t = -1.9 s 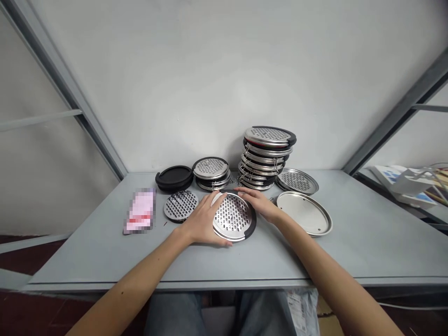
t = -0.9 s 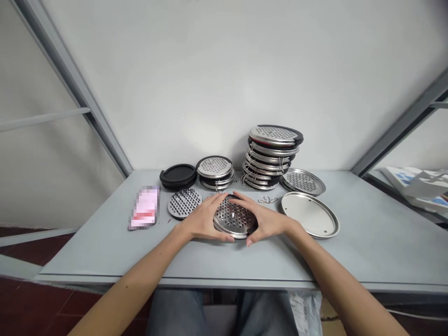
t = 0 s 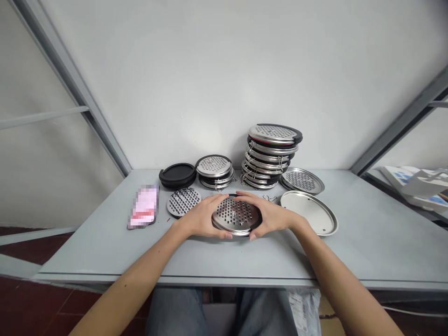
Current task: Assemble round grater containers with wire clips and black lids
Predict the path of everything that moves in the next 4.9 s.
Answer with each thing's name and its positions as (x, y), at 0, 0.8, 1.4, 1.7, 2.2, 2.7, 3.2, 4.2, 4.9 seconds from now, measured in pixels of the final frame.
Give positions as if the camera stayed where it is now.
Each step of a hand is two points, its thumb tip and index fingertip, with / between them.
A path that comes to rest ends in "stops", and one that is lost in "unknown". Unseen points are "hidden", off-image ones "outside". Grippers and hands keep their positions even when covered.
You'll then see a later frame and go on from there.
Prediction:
black plastic lid: (239, 214) (236, 215) (235, 215) (237, 215) (242, 211) (262, 201) (262, 204) (242, 192) (224, 207)
rimmed steel grater disc: (235, 214) (233, 216) (230, 215) (232, 214) (232, 211) (227, 204) (227, 209) (229, 212) (230, 212)
left hand: (231, 241)/(231, 195) (235, 250)/(231, 196) (228, 247)/(228, 197) (230, 244)/(229, 192) (231, 236)/(230, 192) (227, 227)/(226, 189) (228, 236)/(229, 197) (235, 244)/(235, 196) (203, 184)/(203, 174)
right hand: (253, 241)/(235, 198) (247, 246)/(230, 198) (245, 246)/(229, 197) (246, 241)/(232, 197) (249, 232)/(239, 191) (262, 216)/(257, 186) (266, 221)/(259, 189) (263, 221)/(250, 184) (236, 239)/(229, 188)

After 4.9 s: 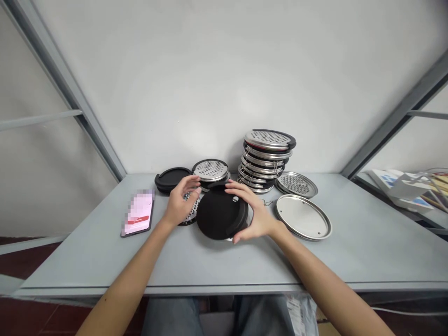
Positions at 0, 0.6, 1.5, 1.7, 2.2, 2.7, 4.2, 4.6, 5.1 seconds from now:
black plastic lid: (222, 212) (231, 196) (231, 195) (231, 196) (231, 196) (231, 195) (232, 198) stops
left hand: (201, 189)/(200, 179) (187, 185)/(185, 177) (182, 182)/(183, 185) (184, 181)/(185, 183) (180, 175)/(173, 171) (168, 177)/(166, 174) (182, 187)/(186, 182) (187, 189)/(188, 180) (173, 191)/(176, 183)
right hand: (233, 245)/(226, 192) (246, 217)/(242, 182) (245, 215)/(244, 181) (243, 216)/(242, 182) (243, 215)/(242, 182) (243, 215)/(242, 182) (243, 217)/(243, 184) (243, 216)/(243, 184) (245, 219)/(242, 185)

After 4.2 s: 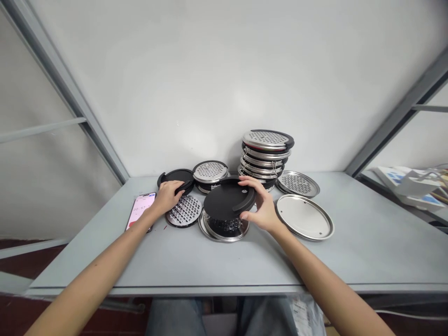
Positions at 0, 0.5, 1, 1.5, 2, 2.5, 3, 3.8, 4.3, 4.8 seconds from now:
black plastic lid: (230, 199) (230, 199) (228, 201) (224, 202) (223, 198) (209, 193) (207, 193) (173, 181) (171, 182) (170, 182)
black plastic lid: (176, 180) (176, 180) (173, 179) (174, 180) (174, 179) (176, 180) (175, 183) (173, 191) stops
left hand: (183, 189)/(187, 184) (187, 191)/(188, 182) (174, 194)/(177, 185) (166, 181)/(161, 173) (167, 182)/(163, 177) (166, 183)/(165, 178) (159, 184)/(161, 175) (156, 183)/(159, 175) (154, 183)/(158, 176) (152, 184)/(156, 177)
right hand: (239, 218)/(240, 185) (240, 217)/(240, 185) (241, 220)/(239, 186) (237, 224)/(237, 196) (234, 222)/(239, 197) (214, 221)/(225, 197) (211, 221)/(223, 198) (179, 196)/(185, 183) (175, 193)/(180, 182) (173, 194)/(179, 183)

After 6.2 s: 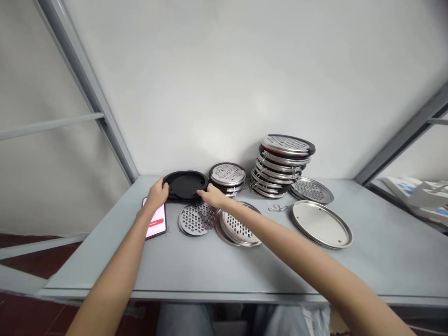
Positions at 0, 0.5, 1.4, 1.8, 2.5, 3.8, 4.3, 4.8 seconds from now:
left hand: (166, 183)/(167, 177) (167, 184)/(169, 180) (169, 183)/(166, 176) (168, 183)/(166, 175) (168, 181)/(166, 177) (179, 198)/(173, 175) (181, 194)/(174, 179) (182, 194)/(174, 179)
right hand: (197, 190)/(203, 191) (196, 182)/(206, 173) (194, 179)/(201, 173) (195, 181)/(202, 176) (192, 180)/(197, 176) (193, 180)/(196, 178) (192, 181)/(197, 178) (189, 182)/(198, 178)

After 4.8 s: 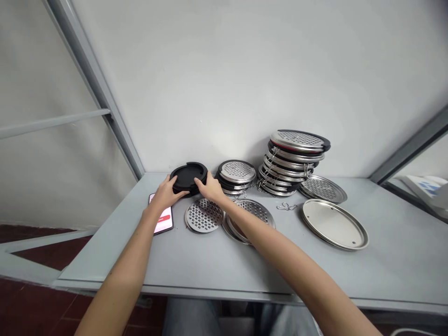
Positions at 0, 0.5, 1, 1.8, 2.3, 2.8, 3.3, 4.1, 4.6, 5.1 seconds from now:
rimmed steel grater disc: (251, 220) (251, 220) (251, 220) (251, 220) (251, 220) (250, 220) (247, 217) (272, 194) (260, 200) (257, 203)
left hand: (189, 191)/(180, 175) (188, 194)/(179, 173) (181, 193)/(179, 175) (189, 191)/(185, 176) (235, 203)/(239, 199) (240, 245)/(242, 205) (243, 237)/(240, 202) (235, 206)/(235, 191) (249, 229)/(238, 181) (249, 229)/(240, 182)
right hand: (196, 179)/(205, 174) (195, 180)/(203, 176) (207, 189)/(206, 181) (266, 192)/(259, 193) (259, 205)/(254, 203) (257, 212)/(252, 203) (259, 254)/(243, 209) (288, 190)/(276, 185) (291, 187)/(282, 199) (282, 188)/(280, 204)

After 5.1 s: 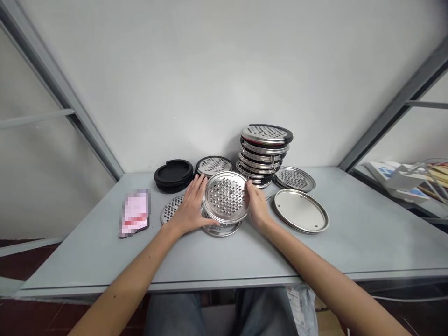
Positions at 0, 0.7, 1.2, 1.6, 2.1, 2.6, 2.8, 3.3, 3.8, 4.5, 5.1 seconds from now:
rimmed steel grater disc: (227, 197) (224, 199) (223, 201) (225, 200) (323, 209) (301, 173) (300, 176) (296, 177) stops
left hand: (220, 223)/(209, 178) (215, 226)/(207, 181) (214, 228)/(207, 183) (214, 228)/(208, 180) (214, 215)/(209, 183) (209, 204)/(210, 188) (209, 205)/(211, 192) (210, 206)/(213, 194) (214, 227)/(215, 201) (208, 233)/(213, 199) (198, 214)/(205, 201)
right hand: (250, 181)/(250, 196) (240, 221)/(238, 175) (237, 232)/(232, 180) (237, 229)/(231, 186) (354, 238)/(325, 199) (297, 180)/(313, 167) (298, 179)/(312, 171) (294, 185)/(310, 174) (259, 191)/(252, 188) (230, 209)/(224, 201) (236, 208)/(230, 199)

